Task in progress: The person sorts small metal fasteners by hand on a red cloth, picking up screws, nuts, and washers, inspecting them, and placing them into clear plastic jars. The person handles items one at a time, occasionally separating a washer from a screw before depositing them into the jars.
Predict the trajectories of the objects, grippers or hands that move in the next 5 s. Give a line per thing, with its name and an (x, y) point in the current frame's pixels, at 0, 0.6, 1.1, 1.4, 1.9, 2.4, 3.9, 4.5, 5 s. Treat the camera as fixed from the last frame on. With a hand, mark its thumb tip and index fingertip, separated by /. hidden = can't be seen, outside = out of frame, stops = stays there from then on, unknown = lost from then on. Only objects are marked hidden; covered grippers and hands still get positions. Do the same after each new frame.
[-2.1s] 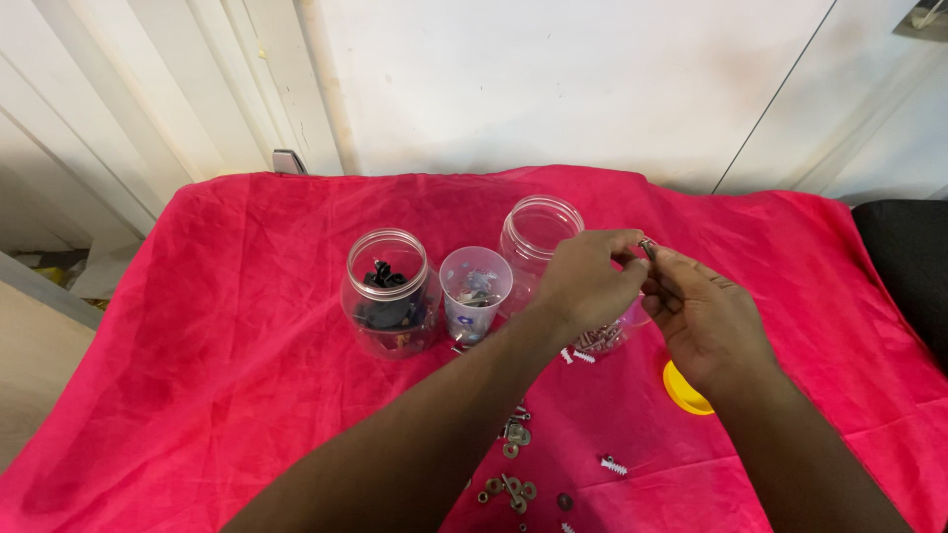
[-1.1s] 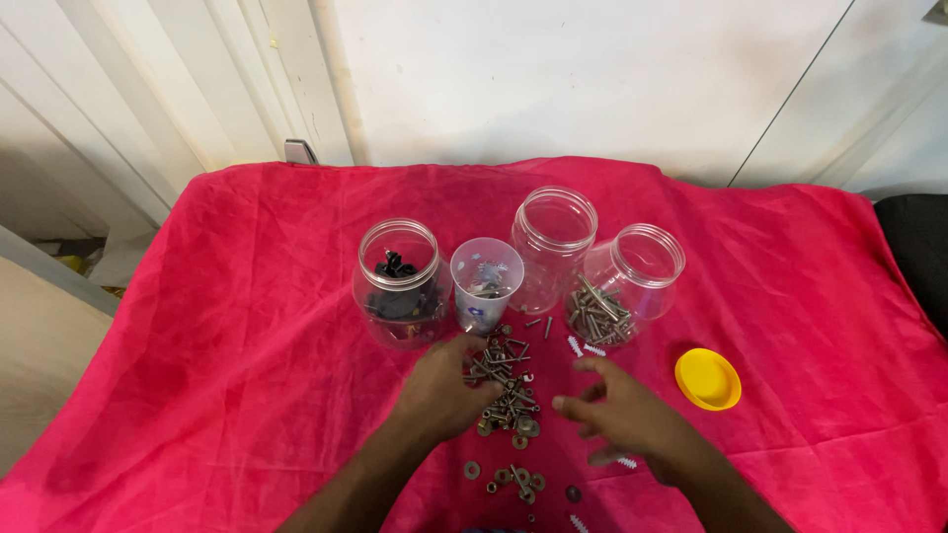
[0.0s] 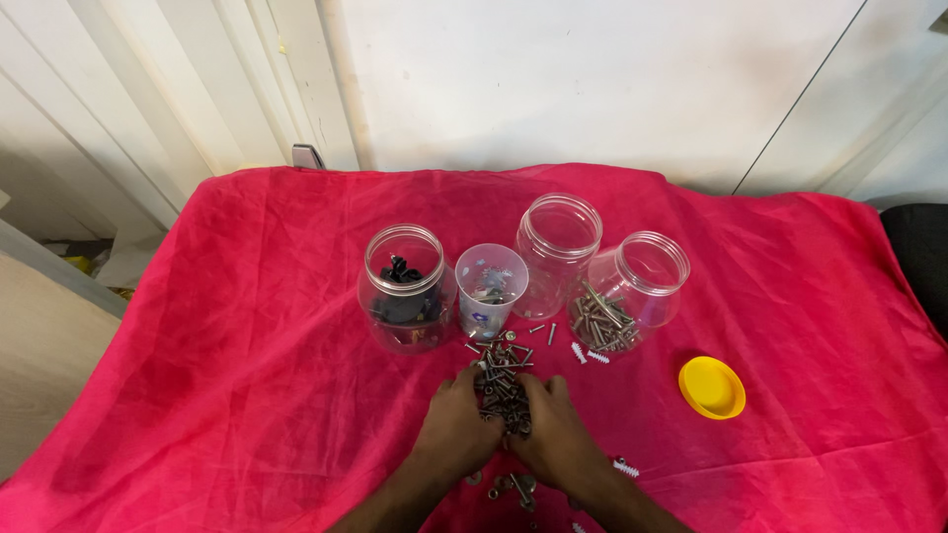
silver screw: hidden hidden (509, 375) (511, 363) (516, 363) (520, 378) (534, 351) stops
left hand: (492, 419)/(476, 368) (500, 404)/(503, 383) (501, 406)/(508, 380) (513, 392)/(513, 374) (508, 390)/(509, 375) (501, 394)/(502, 378) (525, 358)/(542, 348) (525, 349)/(540, 346) (528, 359)/(534, 352)
right hand: (508, 434)/(520, 378) (508, 407)/(502, 389) (521, 385)/(512, 380) (524, 380)/(517, 374) (529, 379)/(520, 373) (532, 385)/(529, 380) (543, 364)/(539, 349) (543, 361)/(543, 347) (557, 363)/(560, 346)

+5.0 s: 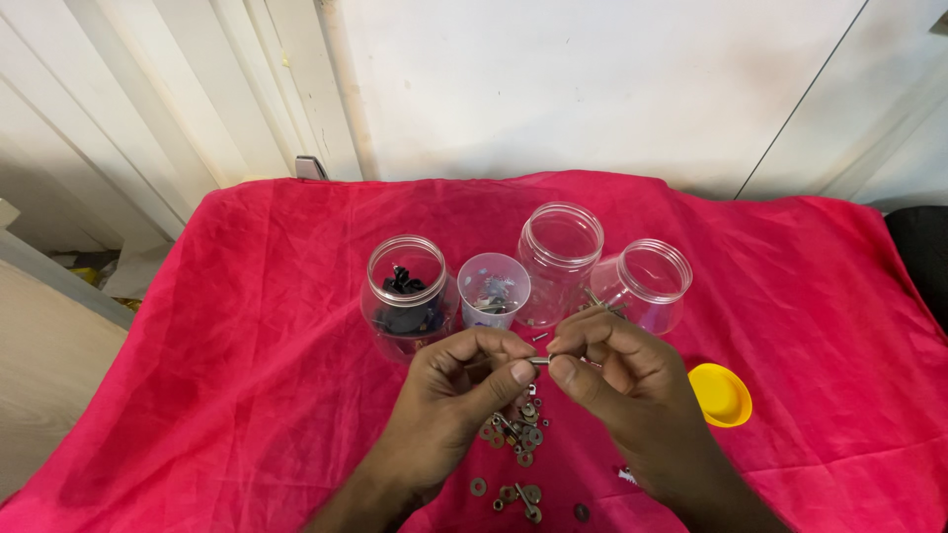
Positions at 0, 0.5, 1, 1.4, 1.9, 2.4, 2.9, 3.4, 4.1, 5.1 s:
silver screw: (539, 360) (552, 356) (555, 343) (557, 341) (578, 308) (629, 271) (671, 258) hidden hidden hidden
pile of mixed screws, nuts and washers: (515, 419) (515, 419) (515, 419) (515, 419) (515, 419) (515, 419) (515, 419) (515, 419) (515, 419) (505, 395)
left hand: (527, 370)/(534, 363) (537, 372)/(536, 363) (539, 360)/(536, 357) (540, 356)/(538, 348) (559, 318)/(561, 305) (614, 272)/(615, 269) (658, 269)/(661, 251) (643, 280)/(652, 254) (515, 365)/(512, 343) (493, 380)/(488, 355)
right hand: (557, 374)/(559, 357) (581, 360)/(567, 343) (587, 351)/(572, 331) (582, 354)/(574, 330) (609, 322)/(603, 302) (656, 273)/(647, 269) (690, 262)/(677, 252) (677, 273)/(664, 269) (523, 361)/(514, 349) (504, 380)/(501, 355)

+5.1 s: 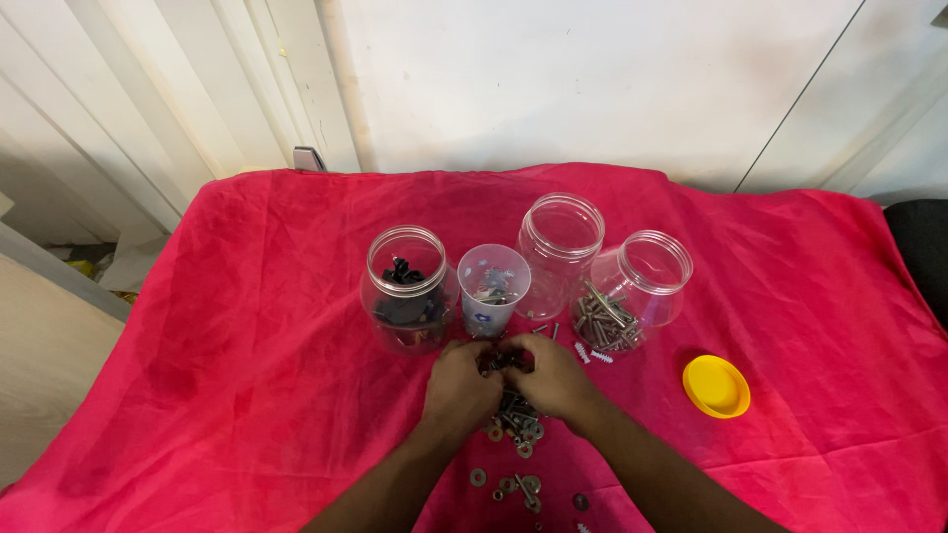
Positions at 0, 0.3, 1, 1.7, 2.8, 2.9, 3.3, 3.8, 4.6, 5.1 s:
wide-headed metal screw: hidden hidden hidden (533, 352) (555, 347) (553, 347) (548, 345) (540, 351) (543, 347) (554, 350)
pile of mixed screws, nuts and washers: (510, 388) (509, 393) (532, 420) stops
left hand: (494, 373)/(488, 349) (492, 371)/(492, 348) (494, 374)/(498, 359) (526, 357)/(525, 335) (534, 352)/(534, 323) (534, 353)/(535, 323) (524, 345)/(529, 319) (524, 347)/(532, 327) (503, 342)/(518, 330) (545, 365)/(544, 346)
right hand: (504, 373)/(501, 349) (502, 374)/(504, 357) (513, 377)/(512, 364) (544, 368)/(541, 346) (568, 371)/(565, 335) (567, 374)/(563, 334) (552, 376)/(548, 336) (540, 372)/(536, 351) (547, 368)/(545, 340) (559, 364)/(545, 339)

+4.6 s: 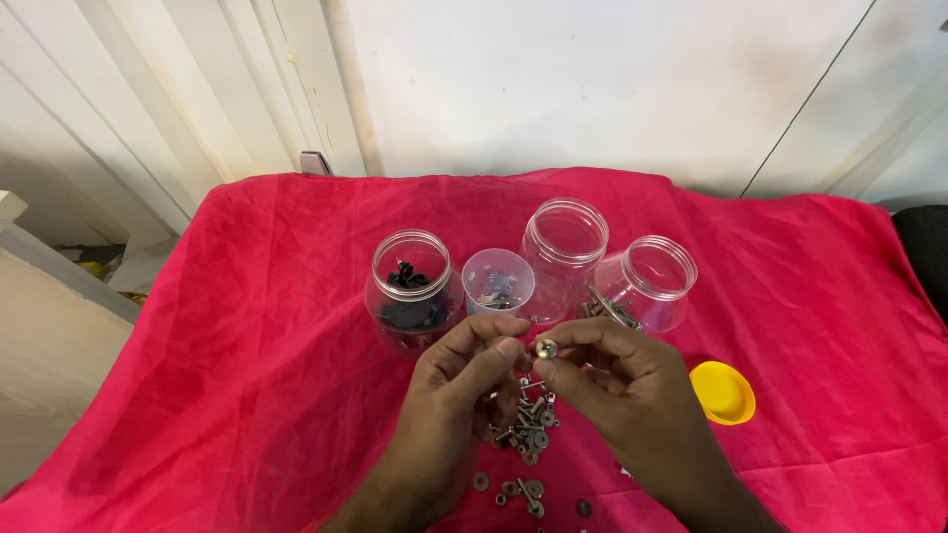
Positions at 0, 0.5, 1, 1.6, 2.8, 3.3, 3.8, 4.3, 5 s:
wide-headed metal screw: (545, 349) (556, 352) (563, 349) (591, 313) hidden hidden hidden hidden hidden
pile of mixed screws, nuts and washers: (527, 419) (527, 419) (527, 419) (527, 419) (527, 419) (527, 419) (527, 419) (513, 403) (512, 385)
left hand: (506, 344)/(520, 333) (547, 367)/(546, 349) (541, 362)/(547, 342) (571, 329)/(576, 315) (629, 291)/(632, 254) (519, 357)/(527, 326) (486, 418)/(460, 375) (503, 422)/(487, 389) (508, 397)/(509, 361)
right hand: (549, 371)/(547, 343) (561, 367)/(548, 342) (572, 363)/(554, 336) (615, 337)/(602, 305) (668, 285)/(657, 260) (597, 344)/(588, 322) (535, 421)/(568, 381) (512, 426)/(530, 382) (514, 391)/(511, 372)

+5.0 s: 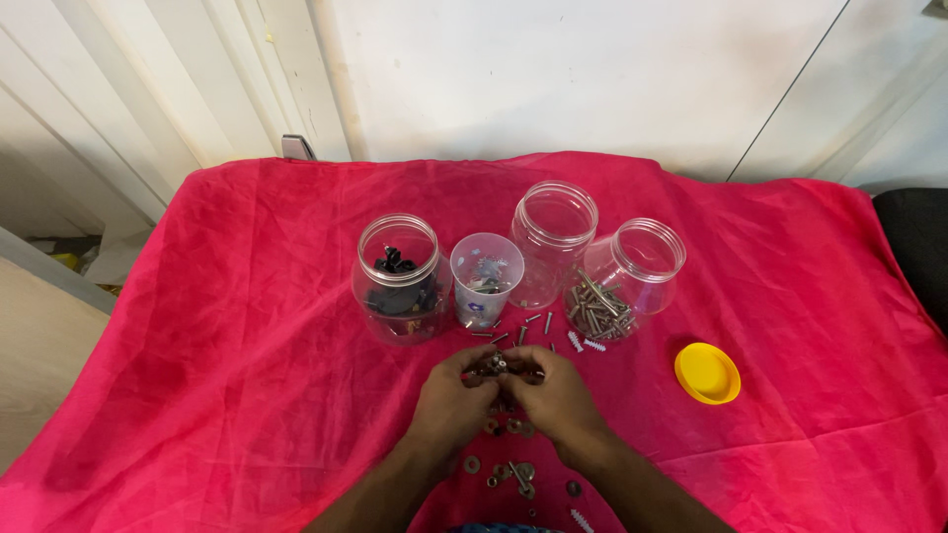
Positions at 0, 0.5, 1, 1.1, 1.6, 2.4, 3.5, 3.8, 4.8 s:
round-headed silver screw: hidden hidden (514, 350) (513, 350) (507, 351) (524, 338) (526, 340) (522, 335) (533, 328)
pile of mixed screws, nuts and washers: (499, 370) (500, 371) (509, 390) stops
left hand: (496, 383)/(497, 347) (494, 383)/(495, 341) (487, 380)/(488, 338) (487, 375)/(484, 342) (503, 378)/(497, 342) (505, 341)/(501, 304) (509, 340)/(516, 310) (508, 340)/(514, 310) (518, 338)/(519, 313)
right hand: (502, 377)/(499, 359) (504, 370)/(499, 351) (526, 362)/(518, 342) (528, 363)/(521, 342) (519, 364)/(518, 337) (543, 350)/(533, 324) (541, 353)/(530, 329) (535, 353)/(522, 324) (545, 349)/(532, 320)

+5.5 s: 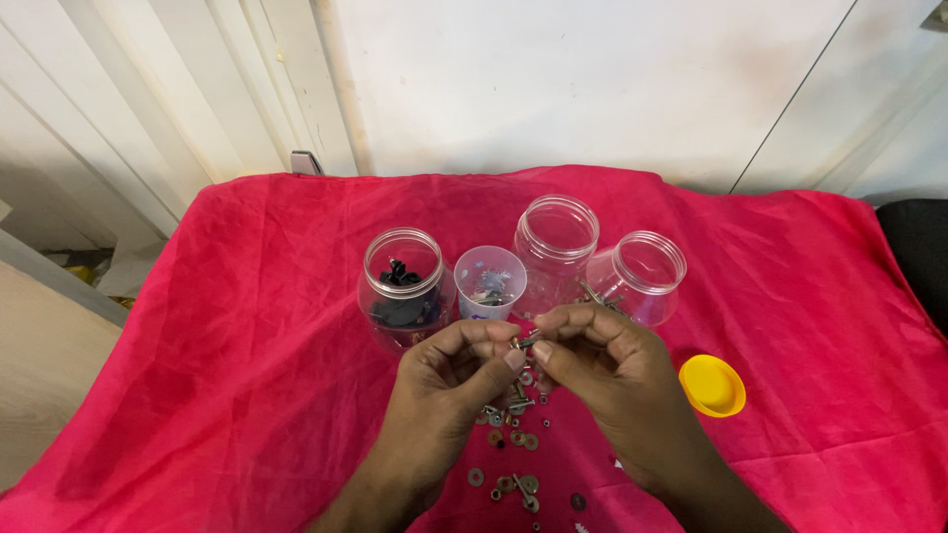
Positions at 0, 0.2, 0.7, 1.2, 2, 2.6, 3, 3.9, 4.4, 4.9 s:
round-headed silver screw: (526, 341) (531, 337) (589, 280) (647, 256) hidden hidden hidden hidden hidden hidden
pile of mixed screws, nuts and washers: (511, 404) (511, 404) (511, 404) (511, 404) (511, 404) (511, 404) (511, 404) (493, 382) (493, 385) (502, 380)
left hand: (515, 357)/(517, 339) (518, 352)/(516, 326) (574, 304)/(575, 276) (637, 284)/(633, 254) (631, 275)/(625, 246) (543, 353)/(532, 320) (495, 440)/(446, 378) (492, 408)/(479, 376) (494, 408)/(495, 374) (497, 395)/(503, 371)
right hand: (545, 353)/(539, 333) (554, 350)/(545, 338) (614, 293)/(599, 277) (660, 273)/(657, 259) (670, 269)/(657, 259) (567, 350)/(570, 332) (527, 474)/(576, 383) (502, 405)/(506, 364) (497, 397)/(504, 378) (514, 385)/(507, 377)

